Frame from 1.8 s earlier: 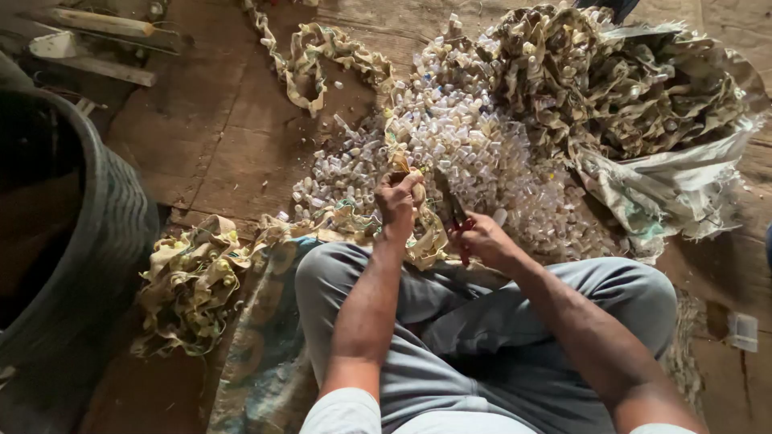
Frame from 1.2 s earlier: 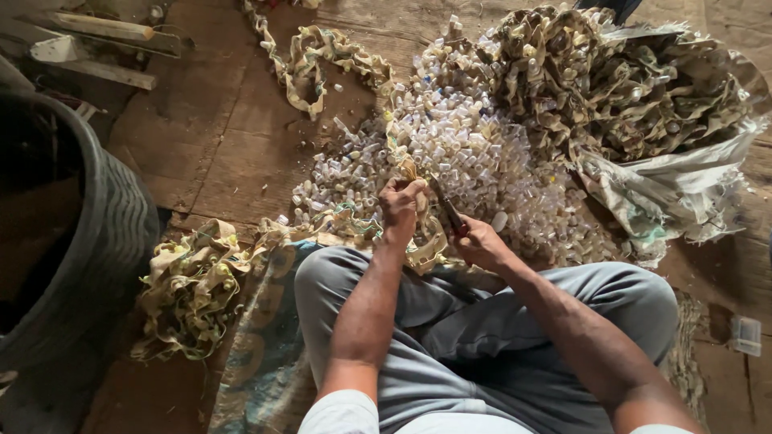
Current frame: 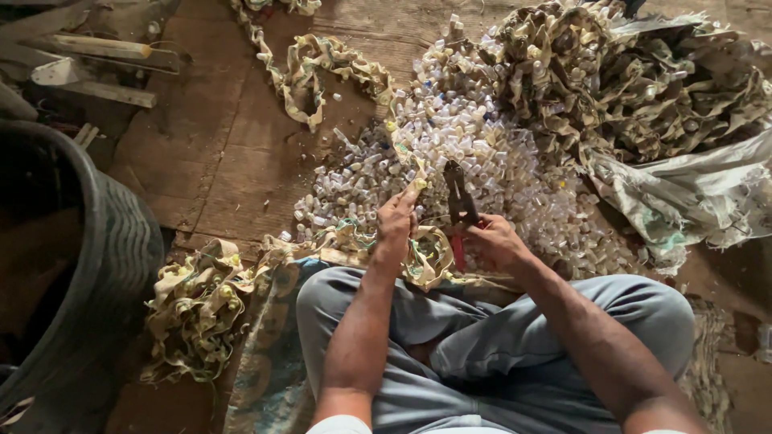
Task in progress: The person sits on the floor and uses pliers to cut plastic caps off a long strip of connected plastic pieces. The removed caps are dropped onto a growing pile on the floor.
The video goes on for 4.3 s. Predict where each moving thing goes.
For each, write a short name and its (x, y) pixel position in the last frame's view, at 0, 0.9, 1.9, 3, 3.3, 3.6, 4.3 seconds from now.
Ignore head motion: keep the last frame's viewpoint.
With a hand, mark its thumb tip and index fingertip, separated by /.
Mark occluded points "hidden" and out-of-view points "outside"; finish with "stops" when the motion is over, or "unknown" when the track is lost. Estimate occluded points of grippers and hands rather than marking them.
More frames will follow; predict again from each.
red-handled pliers: (462, 210) (471, 194) (487, 200) (444, 226) (445, 226) (447, 225) (457, 222)
long beige strip with plastic caps: (414, 178) (435, 180) (409, 179) stops
left hand: (412, 193)/(419, 198) (450, 230)/(454, 203) (430, 207)/(430, 201) (406, 196)/(407, 198) (412, 201)/(410, 198) (412, 201)/(411, 198) (406, 194)/(404, 194)
right hand: (461, 231)/(458, 234) (455, 216)/(461, 200) (486, 218)/(483, 207) (462, 257)/(451, 249) (460, 252)/(448, 243) (447, 250)/(448, 253) (455, 238)/(461, 244)

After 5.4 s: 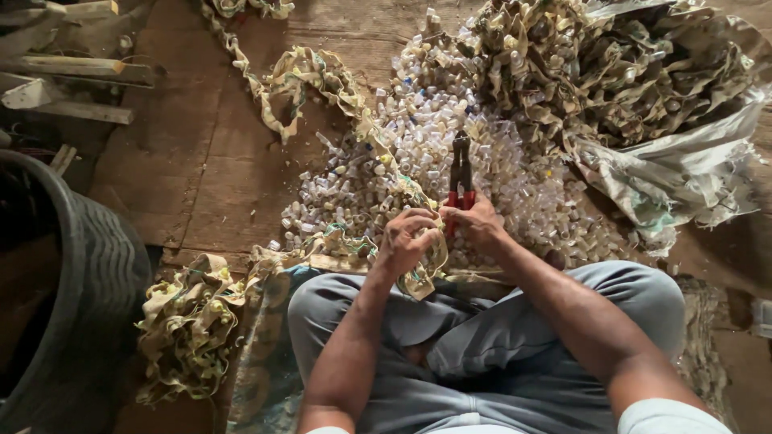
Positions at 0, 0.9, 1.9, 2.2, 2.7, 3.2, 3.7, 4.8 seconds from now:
red-handled pliers: (461, 181) (458, 173) (440, 205) (454, 182) (448, 208) (435, 219) (434, 218) (460, 189)
long beige strip with plastic caps: (416, 195) (397, 185) (374, 182) (370, 181) (367, 177) (369, 179) (371, 181) (409, 191)
left hand: (433, 232)/(433, 227) (433, 221)/(422, 200) (401, 196)/(399, 192) (399, 196)/(397, 191) (390, 190)/(387, 183) (399, 193)/(395, 189) (399, 195)/(396, 190) (408, 225)/(407, 221)
right hand: (442, 210)/(448, 203) (448, 204)/(458, 189) (447, 225)/(444, 204) (463, 213)/(462, 187) (463, 241)/(442, 214) (454, 251)/(432, 220) (433, 236)/(444, 248) (444, 211)/(444, 206)

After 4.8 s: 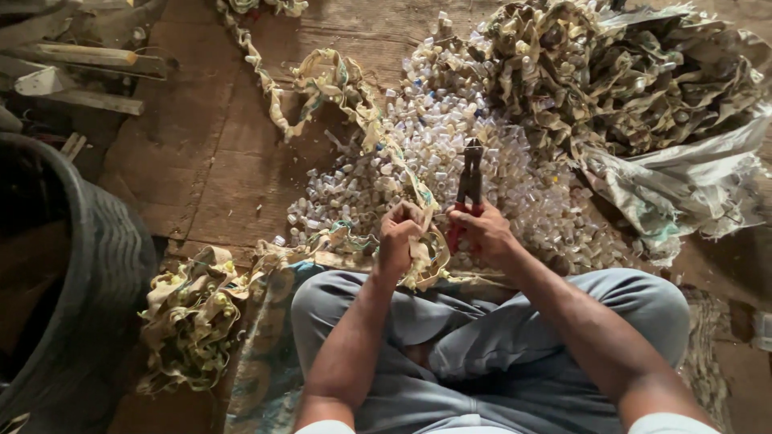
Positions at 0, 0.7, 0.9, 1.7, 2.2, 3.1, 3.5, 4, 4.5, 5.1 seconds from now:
red-handled pliers: (469, 193) (462, 187) (469, 179) (461, 201) (453, 226) (445, 220) (446, 221) (456, 217) (458, 212) (473, 186)
long beige strip with plastic caps: (419, 193) (400, 183) (401, 183) (392, 181) (390, 183) (385, 181) (385, 181) (382, 177) (391, 183) (418, 184)
left hand: (416, 227)/(415, 222) (443, 220)/(441, 209) (445, 221)/(441, 209) (423, 208)/(418, 190) (411, 206)/(411, 184) (417, 205)/(399, 172) (416, 206)/(401, 173) (407, 194)/(388, 177) (376, 200)/(376, 189) (432, 224)/(419, 199)
right hand: (453, 214)/(453, 210) (452, 217)/(458, 202) (458, 212)/(465, 203) (456, 230)/(453, 216) (461, 245)/(453, 231) (470, 254)/(452, 214) (463, 248)/(452, 217) (459, 233)/(459, 241) (455, 227)/(453, 230) (455, 213)/(461, 202)

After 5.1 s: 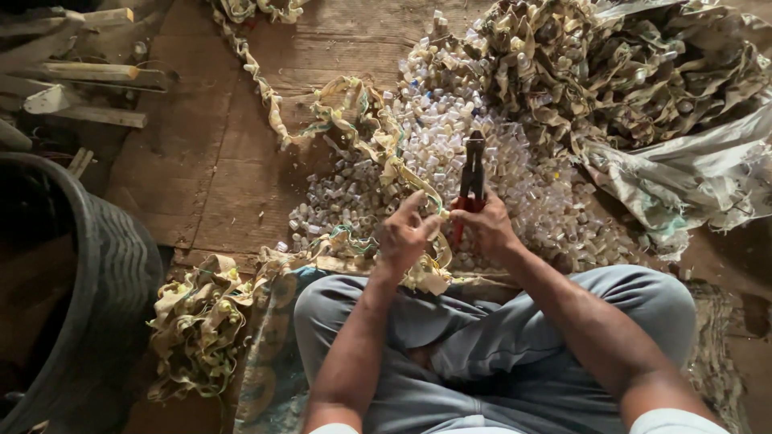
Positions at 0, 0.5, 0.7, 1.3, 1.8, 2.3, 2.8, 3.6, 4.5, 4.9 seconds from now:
red-handled pliers: (472, 184) (480, 180) (476, 188) (461, 212) (445, 220) (446, 220) (458, 225) (476, 214) (457, 210) (452, 209)
long beige strip with plastic caps: (416, 184) (405, 184) (398, 186) (381, 178) (380, 176) (384, 177) (378, 185) (401, 185) stops
left hand: (432, 224)/(418, 200) (434, 223)/(434, 208) (429, 215)/(428, 199) (412, 203)/(408, 190) (412, 201)/(405, 186) (419, 204)/(413, 189) (401, 203)/(394, 196) (404, 205)/(401, 192) (409, 199)/(400, 181) (409, 203)/(406, 183)
right hand: (455, 212)/(460, 202) (461, 207)/(469, 192) (463, 203)/(466, 195) (453, 234)/(451, 225) (460, 253)/(442, 224) (454, 245)/(440, 227) (451, 232)/(462, 248) (465, 222)/(460, 221) (477, 237)/(465, 206) (474, 237)/(461, 206)

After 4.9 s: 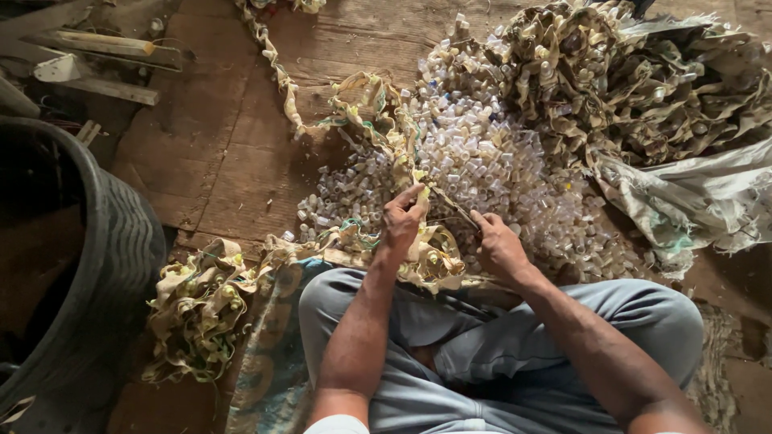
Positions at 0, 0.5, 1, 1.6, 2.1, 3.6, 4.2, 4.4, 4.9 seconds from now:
red-handled pliers: (463, 212) (464, 213) (464, 217) (460, 220) (456, 219) (470, 193) (470, 189) (491, 206) (629, 170)
long beige strip with plastic caps: (416, 182) (417, 182) (416, 181) (418, 180) (417, 181) (424, 194) (421, 192) (416, 200) (457, 163)
left hand: (422, 203)/(420, 183) (419, 208)/(427, 192) (418, 213)/(429, 190) (425, 203)/(421, 193) (421, 202)/(421, 190) (436, 223)/(438, 211) (425, 206)/(421, 201) (397, 196)/(397, 195) (291, 170)/(293, 165)
right hand: (483, 242)/(473, 210) (480, 232)/(477, 204) (475, 244)/(465, 215) (465, 246)/(455, 232) (473, 254)/(469, 216) (453, 208)/(459, 202) (452, 213)/(458, 202) (468, 223)/(475, 217) (593, 159)/(584, 167)

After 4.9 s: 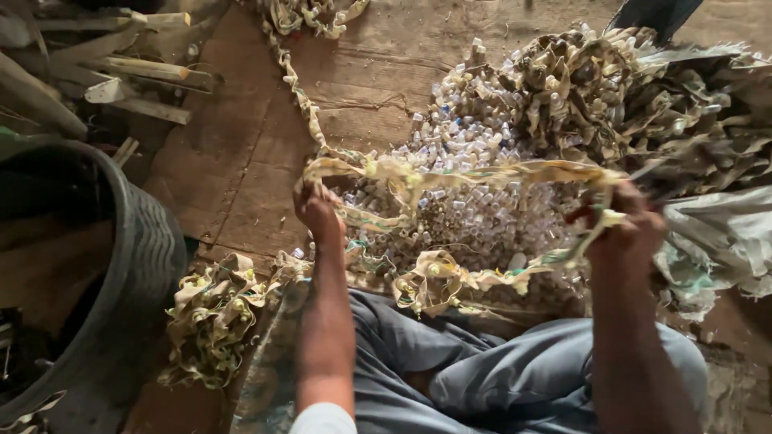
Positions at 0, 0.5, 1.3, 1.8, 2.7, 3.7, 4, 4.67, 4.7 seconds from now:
red-handled pliers: (651, 187) (661, 184) (470, 214) (498, 224) (509, 212) (498, 224) (472, 238) (461, 238) (462, 238)
long beige strip with plastic caps: (470, 176) (484, 144) (444, 201) (449, 227) (434, 223) (414, 178) (420, 174) stops
left hand: (309, 181)/(312, 176) outside (461, 240)/(457, 220) (459, 251)/(459, 228) (438, 234)/(435, 216) (428, 191)/(429, 170) (425, 197)/(430, 173) (430, 206)/(435, 182) (430, 207)/(435, 183)
right hand: (612, 175)/(603, 182) (657, 169)/(633, 169) (462, 233)/(465, 217) (479, 240)/(492, 225) (502, 228)/(501, 220) (497, 249)/(485, 243) (472, 267)/(467, 261) (464, 270)/(463, 261) (464, 270)/(463, 261)

